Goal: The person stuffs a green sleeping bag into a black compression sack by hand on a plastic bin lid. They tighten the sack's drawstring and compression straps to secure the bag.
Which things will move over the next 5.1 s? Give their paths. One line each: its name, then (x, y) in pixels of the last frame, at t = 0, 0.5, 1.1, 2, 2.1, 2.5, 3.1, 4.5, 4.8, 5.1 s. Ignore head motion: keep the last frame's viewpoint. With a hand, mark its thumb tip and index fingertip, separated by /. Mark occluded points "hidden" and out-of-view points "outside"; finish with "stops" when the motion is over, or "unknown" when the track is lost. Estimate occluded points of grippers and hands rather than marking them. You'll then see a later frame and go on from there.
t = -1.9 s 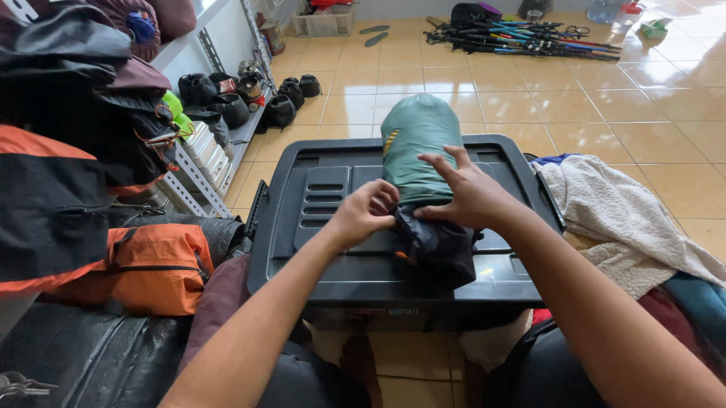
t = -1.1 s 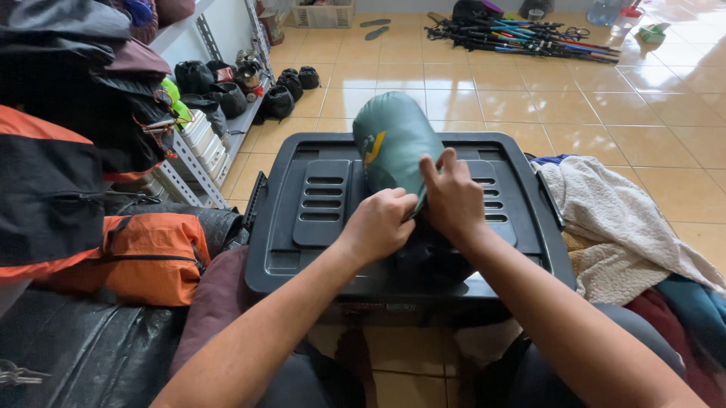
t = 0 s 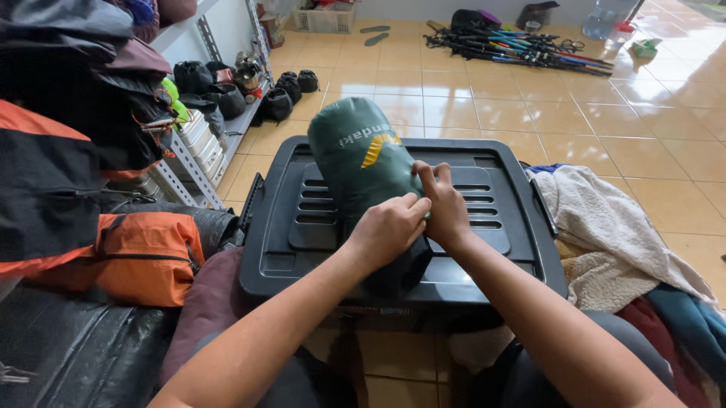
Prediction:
green drawstring stuff sack: (363, 156) (397, 150) (384, 152) (375, 147) (379, 148) (381, 142) (411, 131) (440, 155) (423, 143) (426, 142)
black rolled sleeping bag: (402, 267) (404, 232) (420, 248) (416, 236) (417, 230) (418, 231) (407, 194) (386, 226) (412, 229) (409, 229)
left hand: (424, 223)/(421, 211) (374, 211)/(371, 197) (418, 223)/(418, 210) (406, 213)/(403, 207) (401, 215)/(390, 198) (405, 189)/(397, 188) (379, 183)/(373, 165) (369, 210)/(375, 185) (396, 207)/(390, 202) (396, 211)/(396, 184)
right hand: (419, 206)/(414, 166) (426, 228)/(411, 170) (420, 191)/(415, 162) (422, 187)/(416, 160) (427, 201)/(414, 162) (413, 205)/(419, 138) (445, 161)/(440, 137) (401, 243)/(414, 170) (414, 235)/(420, 167) (403, 228)/(412, 165)

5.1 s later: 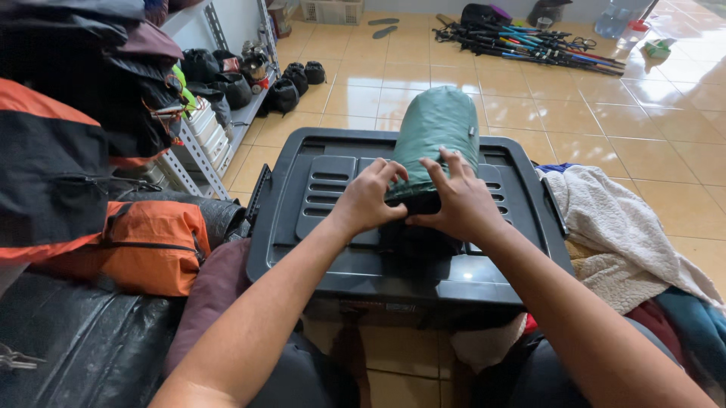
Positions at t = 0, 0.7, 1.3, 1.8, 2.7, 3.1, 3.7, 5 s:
green drawstring stuff sack: (437, 136) (435, 136) (420, 133) (415, 139) (408, 136) (408, 139) (422, 140) (403, 149)
black rolled sleeping bag: (417, 224) (423, 232) (440, 225) (426, 227) (417, 227) (428, 237) (426, 226) (420, 229)
left hand: (404, 206)/(405, 179) (415, 181)/(415, 187) (435, 204)/(429, 202) (403, 211)/(397, 192) (395, 205)/(388, 199) (415, 213)/(412, 211) (392, 210)/(388, 196) (398, 213)/(391, 156)
right hand: (411, 224)/(422, 160) (412, 218)/(432, 158) (450, 182)/(463, 155) (418, 237)/(420, 160) (404, 231)/(411, 161) (428, 177)/(423, 154) (414, 210)/(437, 148) (424, 220)/(419, 156)

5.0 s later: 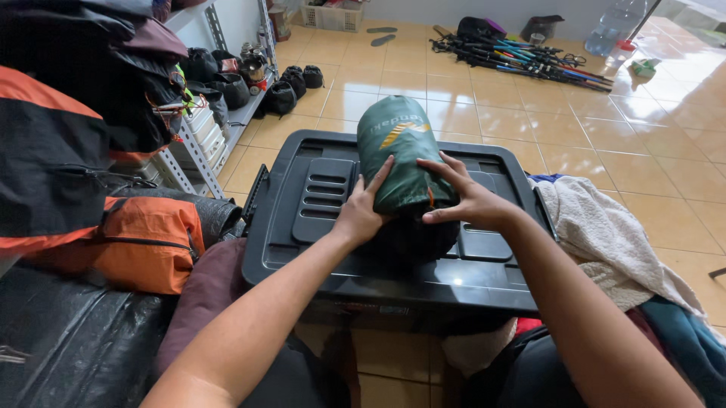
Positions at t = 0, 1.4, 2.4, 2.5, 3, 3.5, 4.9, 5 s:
green drawstring stuff sack: (403, 153) (413, 140) (410, 145) (405, 145) (410, 159) (413, 151) (378, 153) (379, 152)
black rolled sleeping bag: (416, 232) (409, 204) (418, 232) (416, 232) (424, 231) (421, 222) (436, 194) (438, 193)
left hand: (395, 216)/(390, 160) (375, 197)/(383, 150) (402, 211)/(403, 204) (402, 210)/(402, 204) (395, 256)/(382, 209) (377, 192)/(381, 198) (423, 255)/(409, 261) (402, 238)/(389, 249)
right hand: (421, 223)/(418, 160) (413, 203)/(444, 155) (441, 191)/(439, 170) (437, 191)/(440, 169) (448, 257)/(459, 193) (439, 225)/(465, 200) (398, 226)/(410, 222) (392, 220)/(409, 222)

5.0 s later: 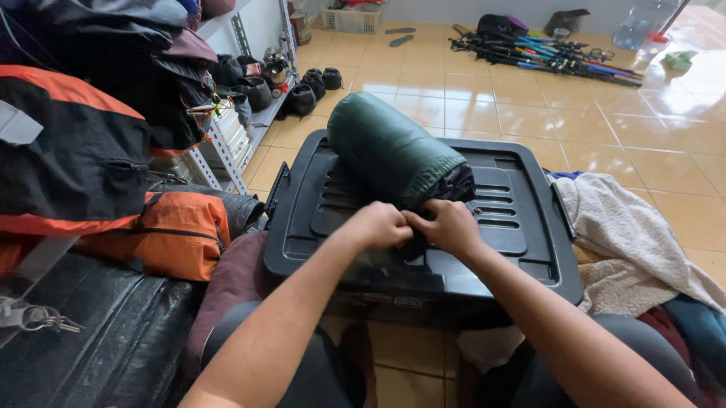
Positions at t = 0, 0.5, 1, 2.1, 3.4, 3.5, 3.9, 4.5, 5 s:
green drawstring stuff sack: (392, 148) (392, 147) (389, 150) (389, 148) (370, 161) (369, 161) (359, 163) (349, 170) (339, 179)
black rolled sleeping bag: (450, 188) (448, 193) (434, 214) (445, 203) (445, 209) (446, 207) (435, 202) (435, 206) (427, 200)
left hand: (415, 232)/(402, 242) (401, 221)/(420, 179) (409, 220)/(411, 196) (425, 205)/(428, 185) (432, 207)/(424, 208) (433, 205)/(426, 207) (411, 216)/(409, 215) (404, 234)/(424, 195) (418, 215)/(415, 214)
right hand: (405, 214)/(422, 216) (419, 222)/(420, 228) (451, 240)/(449, 258) (482, 238)/(491, 258) (404, 234)/(409, 232) (404, 233)/(408, 231) (422, 217)/(420, 226) (418, 246)/(422, 251) (420, 231)/(425, 239)

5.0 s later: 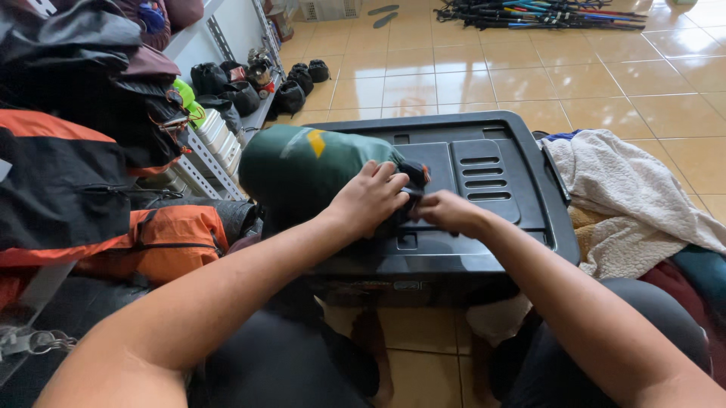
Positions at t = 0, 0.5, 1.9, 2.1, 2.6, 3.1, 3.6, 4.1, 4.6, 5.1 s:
green drawstring stuff sack: (320, 172) (328, 198) (343, 148) (348, 141) (350, 140) (351, 139) (356, 132) stops
black rolled sleeping bag: (411, 181) (424, 195) (409, 174) (400, 191) (391, 203) (389, 213) (383, 196) (387, 185) (391, 186) (398, 189)
left hand: (401, 198)/(398, 197) (409, 248)/(410, 242) (398, 188)/(398, 176) (399, 221)/(389, 207) (373, 181)/(384, 166) (383, 209)/(391, 160) (358, 188)/(341, 141) (381, 195)/(349, 136) (373, 193)/(359, 146) (392, 168)/(410, 152)
right hand: (410, 213)/(417, 220) (428, 189)/(413, 171) (475, 160)/(472, 162) (447, 202)/(443, 204) (429, 216)/(434, 222) (394, 196)/(389, 148) (391, 181)/(385, 133) (400, 166)/(410, 141) (396, 180)/(414, 150) (405, 202)/(417, 207)

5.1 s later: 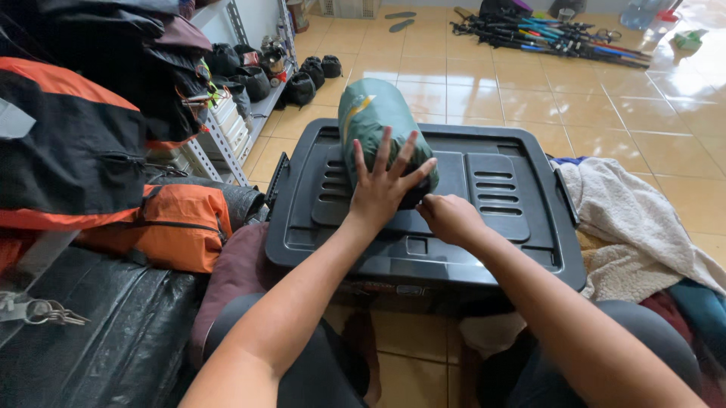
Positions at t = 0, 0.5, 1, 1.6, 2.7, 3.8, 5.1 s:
green drawstring stuff sack: (383, 134) (367, 131) (363, 130) (370, 131) (364, 134) (351, 145) (347, 164)
black rolled sleeping bag: (414, 193) (392, 185) (380, 182) (381, 198) (402, 204) (405, 202) (421, 196)
left hand: (413, 172)/(434, 157) (383, 194)/(392, 141) (354, 155)/(354, 136) (370, 174)/(391, 150) (401, 224)/(409, 196) (388, 239)/(421, 186) (427, 186)/(428, 174)
right hand: (418, 206)/(428, 213) (419, 207)/(419, 217) (412, 207)/(414, 217) (411, 226)/(410, 229) (427, 208)/(423, 222) (453, 185)/(449, 199) (451, 155)/(445, 175)

